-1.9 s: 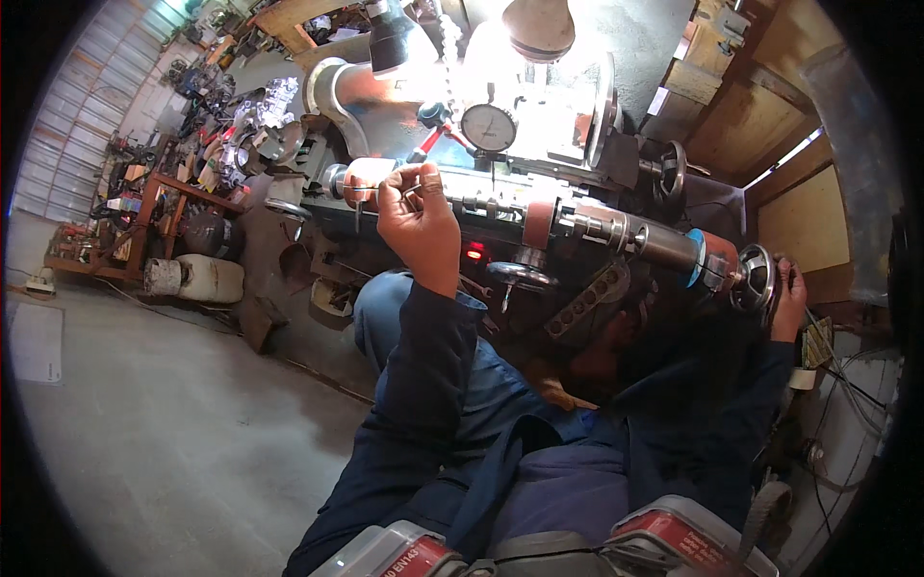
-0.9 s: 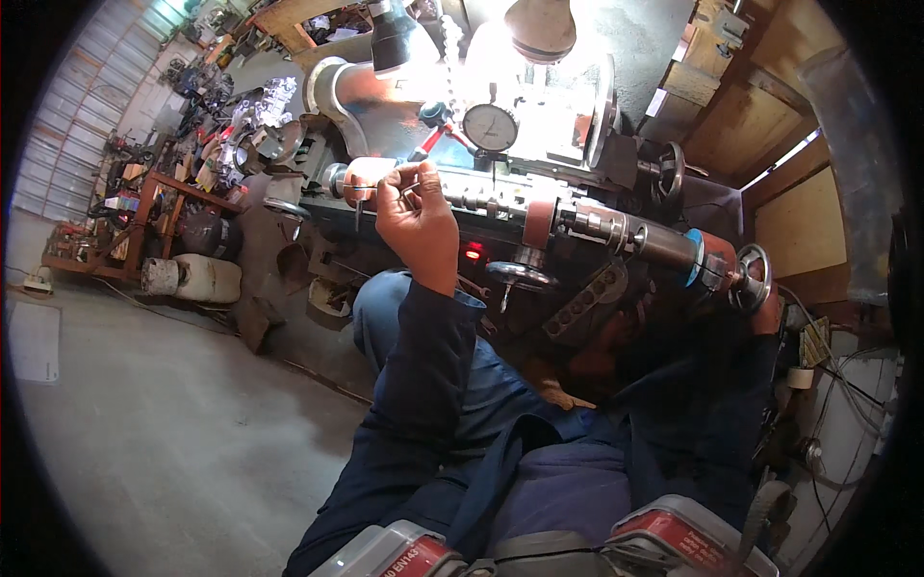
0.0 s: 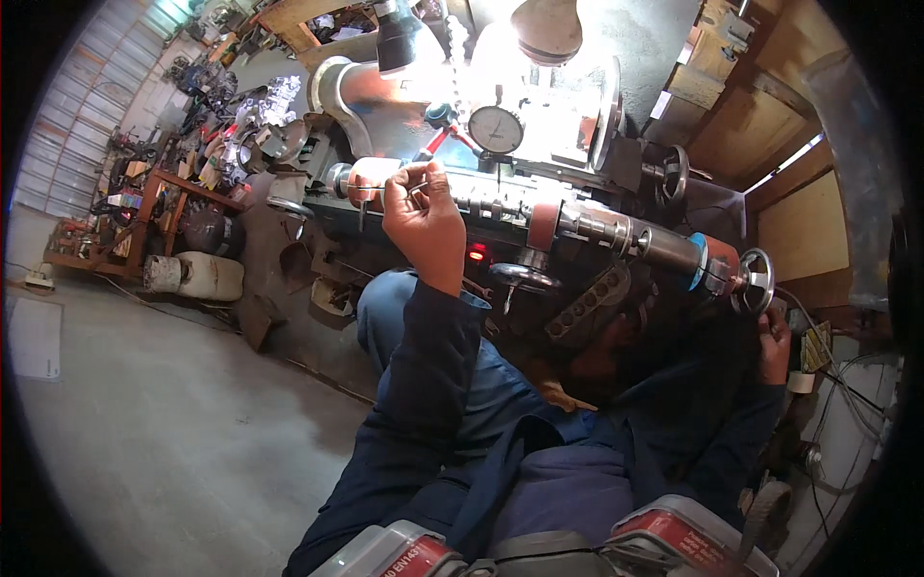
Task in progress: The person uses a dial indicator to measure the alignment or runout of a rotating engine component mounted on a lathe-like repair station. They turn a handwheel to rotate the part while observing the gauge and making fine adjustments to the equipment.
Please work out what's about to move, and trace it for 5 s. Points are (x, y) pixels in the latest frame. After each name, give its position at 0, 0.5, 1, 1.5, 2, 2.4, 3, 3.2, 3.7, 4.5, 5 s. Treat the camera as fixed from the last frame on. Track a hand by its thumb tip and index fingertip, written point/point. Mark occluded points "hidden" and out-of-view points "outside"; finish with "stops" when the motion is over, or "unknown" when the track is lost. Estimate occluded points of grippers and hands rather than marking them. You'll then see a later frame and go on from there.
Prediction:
right hand: (766, 314)/(760, 307) (787, 271)/(777, 270) (780, 256)/(770, 259) (753, 283)/(749, 280) (765, 312)/(759, 306) (783, 294)/(774, 290) (767, 258)/(757, 256) (755, 271)/(751, 267) (749, 303)/(746, 298) (786, 268)/(778, 268) (759, 265)/(751, 265)

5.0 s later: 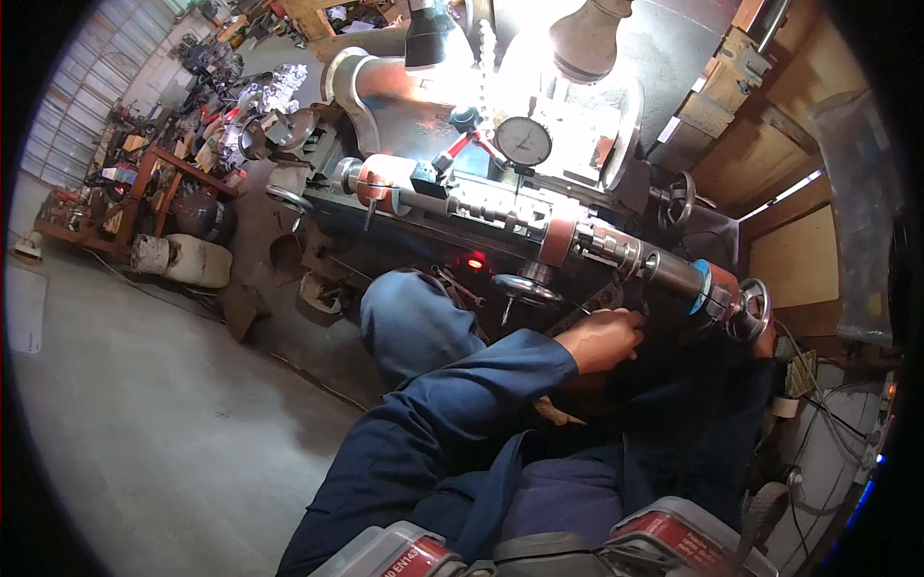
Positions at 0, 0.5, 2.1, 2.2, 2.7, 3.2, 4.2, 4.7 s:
left hand: (629, 353)/(629, 344) (652, 344)/(652, 333) (608, 361)/(620, 348) (607, 361)/(618, 349) (609, 355)/(614, 346) (602, 360)/(606, 351) (593, 356)/(597, 345) (593, 356)/(597, 343)
right hand: (754, 293)/(745, 293) (753, 345)/(759, 330) (590, 209)/(591, 213) (591, 209)/(593, 214) (596, 206)/(591, 210) (603, 208)/(594, 211) (750, 324)/(751, 309) (750, 346)/(754, 335)

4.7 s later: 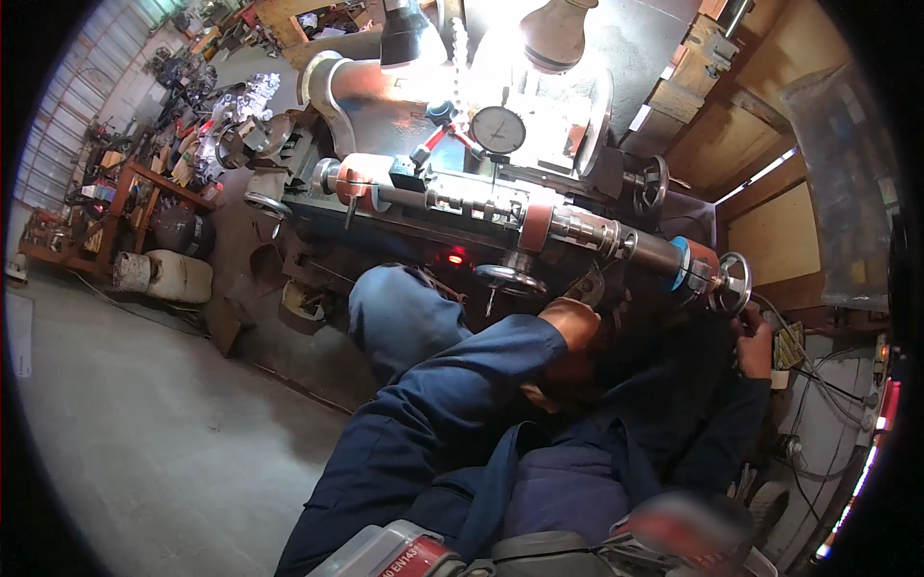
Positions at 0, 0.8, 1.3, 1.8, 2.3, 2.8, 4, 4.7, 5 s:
right hand: (735, 321)/(738, 310) (753, 262)/(746, 262) (728, 280)/(725, 279) (737, 318)/(738, 310) (758, 295)/(752, 288) (748, 259)/(737, 260) (751, 303)/(744, 298) (747, 255)/(736, 260) (724, 278)/(724, 273)

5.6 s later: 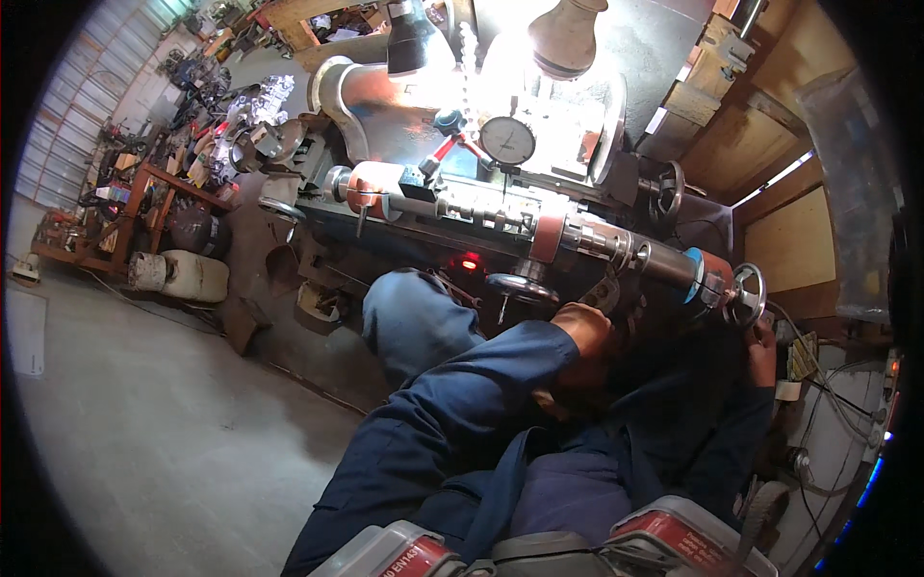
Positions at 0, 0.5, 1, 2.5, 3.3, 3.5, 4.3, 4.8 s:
steel camshaft: (505, 218) (506, 220) (505, 218) (525, 222) (532, 221) (530, 221) (530, 213) (528, 213)
thin metal hex key: hidden hidden hidden hidden (684, 326) (648, 306) (492, 234) (489, 233)
left hand: (589, 348)/(590, 336) (591, 348)/(592, 335) (590, 348)/(591, 338) (600, 339)/(603, 335) (642, 344)/(638, 338) (571, 270)/(557, 267) (506, 225)/(486, 231) (506, 224)/(484, 229)
right hand: (749, 325)/(743, 317) (775, 287)/(768, 282) (757, 274)/(749, 272) (784, 292)/(777, 291) (767, 274)/(758, 275) (782, 289)/(770, 297) (751, 283)/(749, 277) (764, 321)/(761, 315)

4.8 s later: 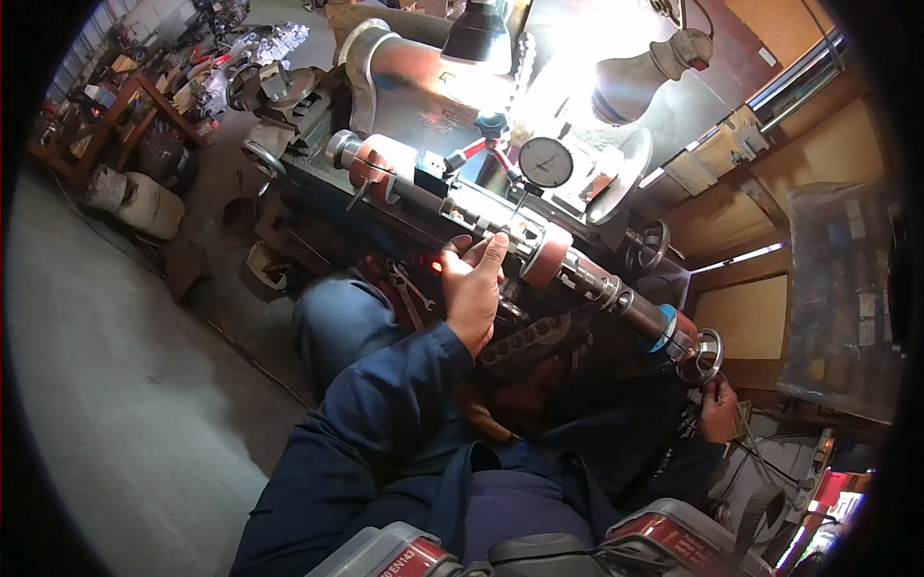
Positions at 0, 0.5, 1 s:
right hand: (710, 381)/(708, 375) (694, 354)/(695, 346) (718, 373)/(718, 365)

